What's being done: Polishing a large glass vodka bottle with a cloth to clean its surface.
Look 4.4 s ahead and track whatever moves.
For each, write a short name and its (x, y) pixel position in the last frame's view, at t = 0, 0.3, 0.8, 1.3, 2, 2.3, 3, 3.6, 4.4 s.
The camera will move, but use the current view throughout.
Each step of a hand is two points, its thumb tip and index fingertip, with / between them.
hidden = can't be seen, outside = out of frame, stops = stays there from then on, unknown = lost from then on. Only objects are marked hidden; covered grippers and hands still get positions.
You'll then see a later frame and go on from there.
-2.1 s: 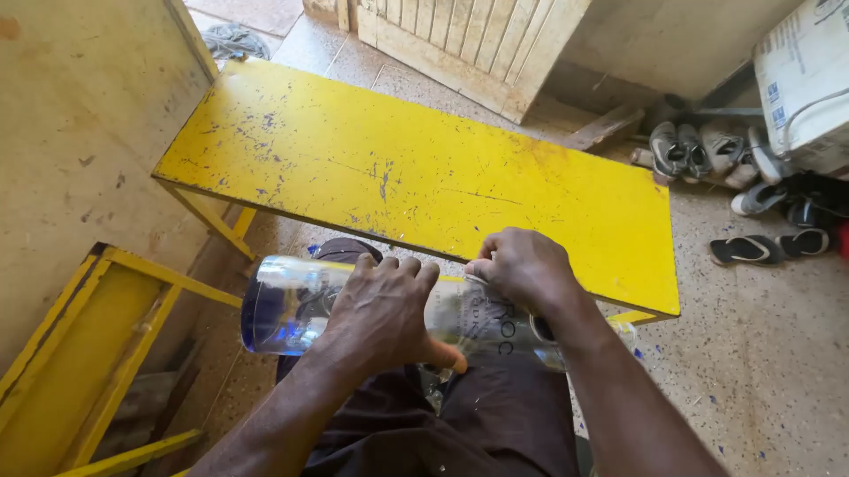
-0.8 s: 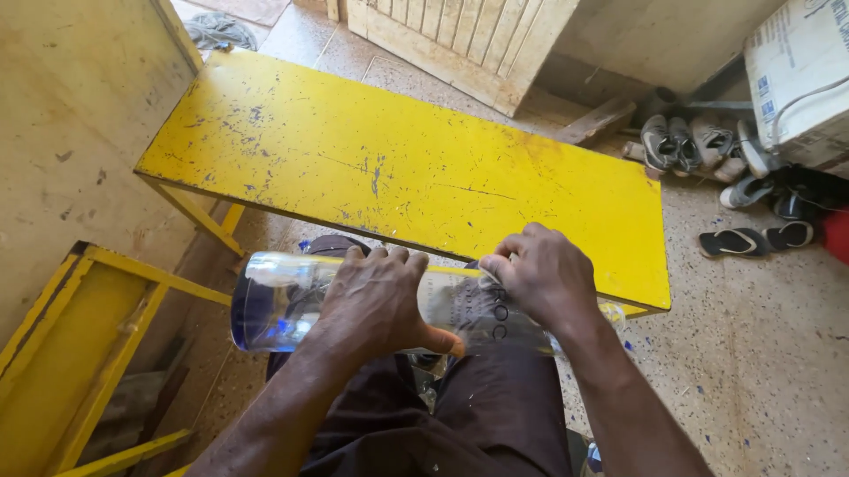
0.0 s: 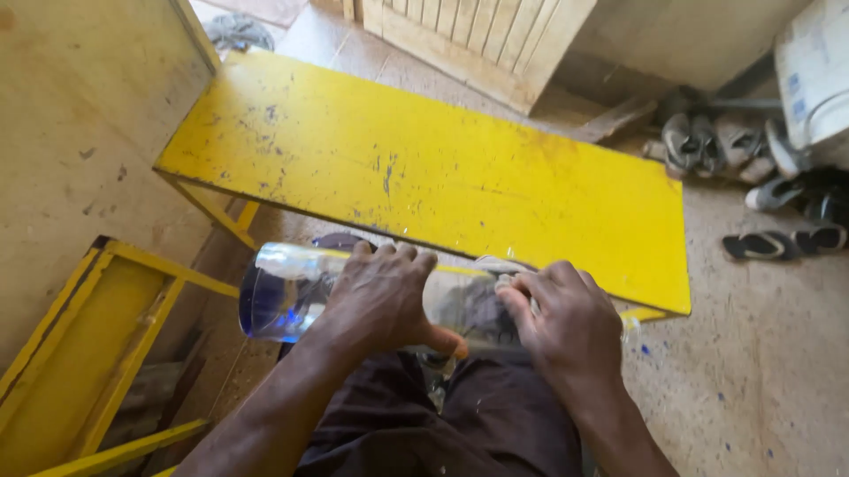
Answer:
beige cleaning cloth: (507, 274) (532, 275) (519, 279) (520, 279) (521, 278) (522, 278) (498, 247) (544, 267) (503, 249)
left hand: (467, 350)/(431, 260) (475, 346)/(430, 258) (468, 348)/(431, 261) (462, 353)/(422, 265) (472, 345)/(425, 259) (471, 339)/(423, 262) (470, 335)/(422, 259) (472, 344)/(426, 254) (396, 345)/(357, 264)
right hand: (500, 293)/(514, 286) (498, 311)/(514, 305) (493, 315)/(505, 303) (454, 252)/(457, 259) (463, 249)/(463, 262) (475, 336)/(485, 327) (485, 263)/(496, 265) (540, 248)/(545, 252) (430, 256)/(441, 254)

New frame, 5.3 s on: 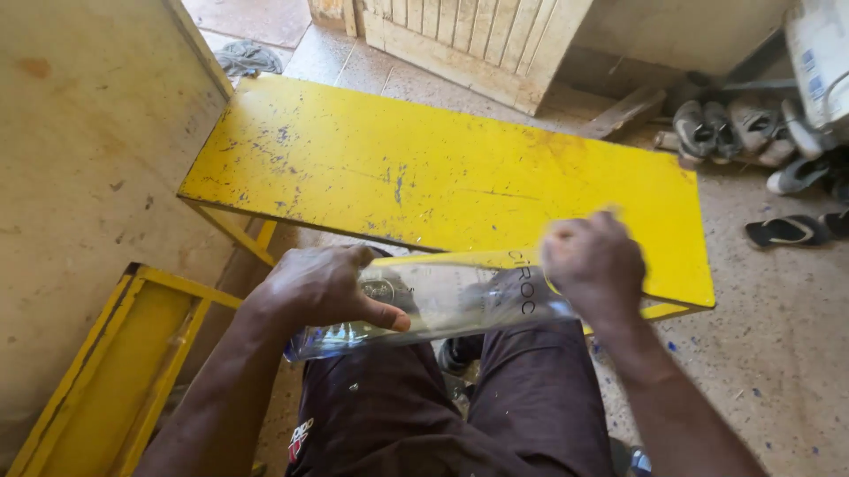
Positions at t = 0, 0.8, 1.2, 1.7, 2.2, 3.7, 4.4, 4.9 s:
clear glass Ciroc vodka bottle with blue base: (444, 298) (459, 294) (462, 300) (459, 298) (450, 296) (464, 288) (461, 278) (462, 286)
beige cleaning cloth: hidden (539, 252) (583, 264) (637, 254) (583, 340) (599, 244) (623, 272) (545, 281)
left hand: (417, 326)/(370, 263) (426, 318)/(380, 259) (424, 330)/(379, 263) (420, 330)/(377, 261) (406, 324)/(377, 259) (425, 316)/(379, 256) (429, 301)/(382, 248) (433, 313)/(383, 254)
right hand: (546, 248)/(559, 243) (476, 273)/(491, 274) (584, 238)/(585, 246) (542, 243)/(556, 249) (588, 324)/(595, 326) (534, 252)/(560, 260) (552, 261)/(564, 267) (457, 279)/(470, 289)

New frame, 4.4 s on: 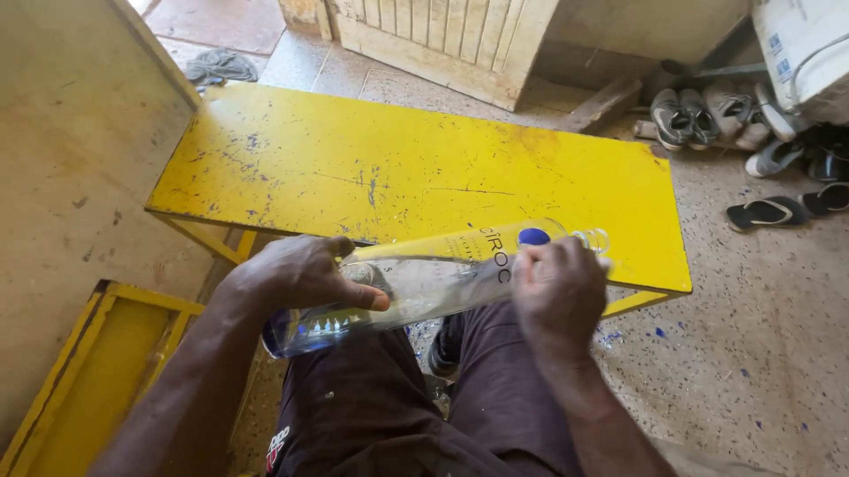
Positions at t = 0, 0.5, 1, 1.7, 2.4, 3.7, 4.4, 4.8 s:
clear glass Ciroc vodka bottle with blue base: (431, 277) (431, 285) (430, 280) (427, 279) (430, 281) (457, 300) (451, 317) (456, 316)
beige cleaning cloth: (592, 262) (514, 275) (532, 245) (459, 269) (555, 234) (628, 271) (599, 286) (555, 272)
left hand: (395, 302)/(352, 251) (399, 315)/(352, 258) (397, 315)/(350, 257) (395, 317)/(349, 258) (393, 319)/(350, 257) (389, 363)/(357, 259) (304, 260)/(303, 298) (299, 270)/(318, 274)
right hand: (523, 255)/(534, 260) (427, 278)/(440, 288) (484, 267)/(505, 265) (391, 284)/(400, 280) (564, 218)/(569, 227) (617, 226)/(616, 234) (567, 272)/(579, 276) (437, 313)/(448, 280)

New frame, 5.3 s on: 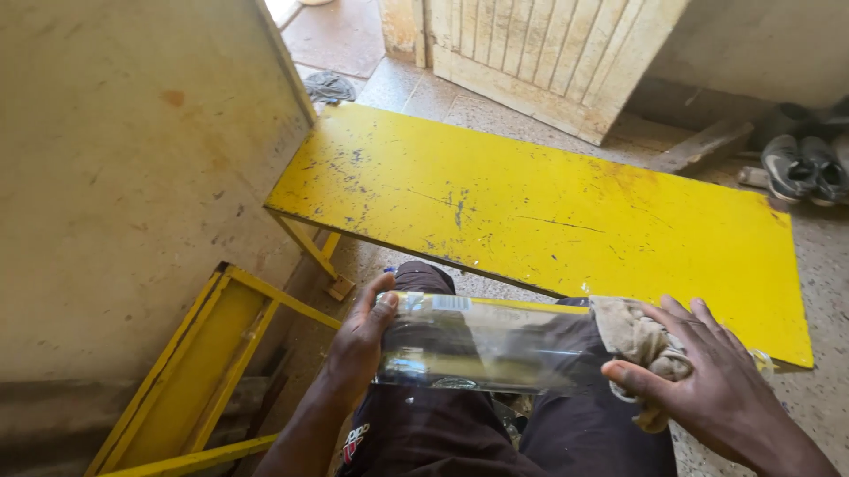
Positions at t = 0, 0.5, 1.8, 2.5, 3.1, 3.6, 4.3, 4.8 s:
clear glass Ciroc vodka bottle with blue base: (550, 347) (557, 348) (558, 351) (555, 359) (560, 357) (548, 353) (549, 336) (552, 327)
beige cleaning cloth: (639, 344) (427, 330) (638, 304) outside (481, 321) (585, 326) (594, 315) (571, 287)
left hand: (391, 296)/(399, 276) (370, 285)/(400, 283) (384, 305)/(407, 286) (396, 326)/(400, 284) (395, 314)/(406, 282) (397, 334)/(390, 266) (402, 340)/(383, 278) unknown
right hand: (612, 369)/(640, 306) (415, 360)/(406, 334) (623, 307)/(623, 310) outside (508, 371)/(497, 337) (574, 334)/(594, 310) (584, 321)/(605, 294) (562, 292)/(579, 262)

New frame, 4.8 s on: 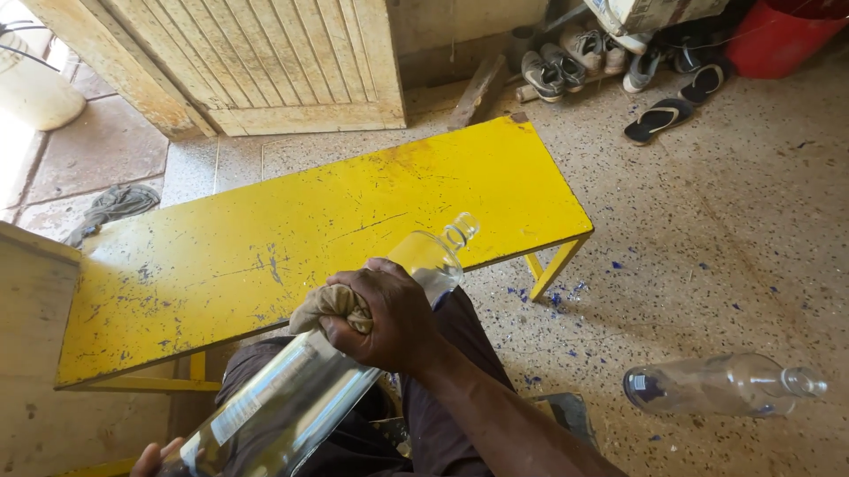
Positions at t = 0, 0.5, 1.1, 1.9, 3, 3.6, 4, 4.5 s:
clear glass Ciroc vodka bottle with blue base: (334, 355) (338, 346) (351, 351) (356, 383) (387, 345) (387, 340) (379, 339) (366, 329)
beige cleaning cloth: (333, 309) (328, 307) (354, 284) (385, 332) outside outside outside outside
right hand: (325, 320)/(330, 283) (320, 321)/(329, 290) (323, 295)/(357, 281) (409, 264)/(419, 281) (412, 279)/(424, 278) (399, 268)/(423, 287) (397, 268)/(426, 286) (381, 251)/(418, 268)

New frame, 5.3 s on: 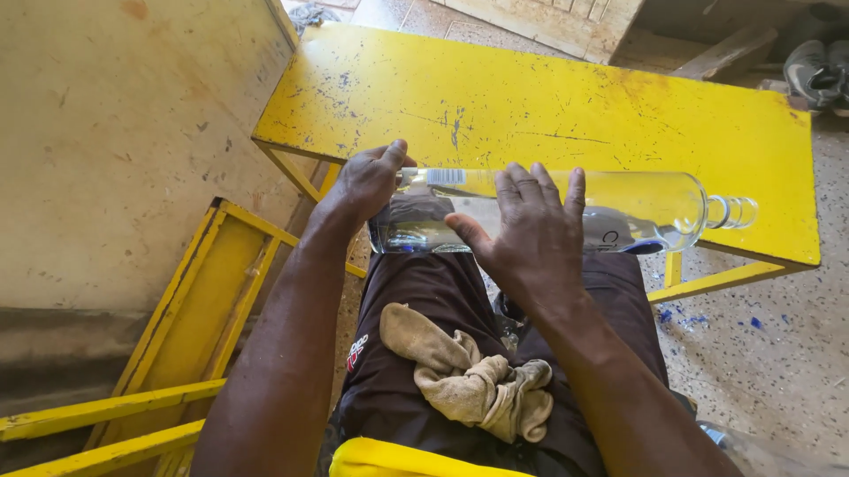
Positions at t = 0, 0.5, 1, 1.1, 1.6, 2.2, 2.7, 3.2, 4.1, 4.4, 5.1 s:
clear glass Ciroc vodka bottle with blue base: (557, 212) (558, 209) (560, 211) (561, 209) (559, 210) (561, 210) (552, 209) (548, 210) (541, 206) (554, 211) (557, 202)
beige cleaning cloth: (470, 379) (470, 379) (470, 379) (470, 379) (470, 379) (473, 378) (570, 365) (578, 313) (591, 231) (601, 238) (556, 240)
left hand: (398, 139)/(412, 164) (394, 137)/(415, 162) (397, 142)/(412, 161) (397, 141)/(412, 158) (398, 140)/(414, 168) (404, 144)/(418, 170) (404, 146)/(414, 174) (410, 146)/(414, 169) (422, 159)/(413, 178) (461, 143)/(439, 188) (459, 142)/(447, 184)
right hand: (443, 220)/(495, 176) (421, 226)/(478, 174) (431, 229)/(483, 176) (427, 221)/(478, 175) (449, 208)/(501, 171) (435, 342)/(435, 332) (647, 355)/(637, 334) unknown

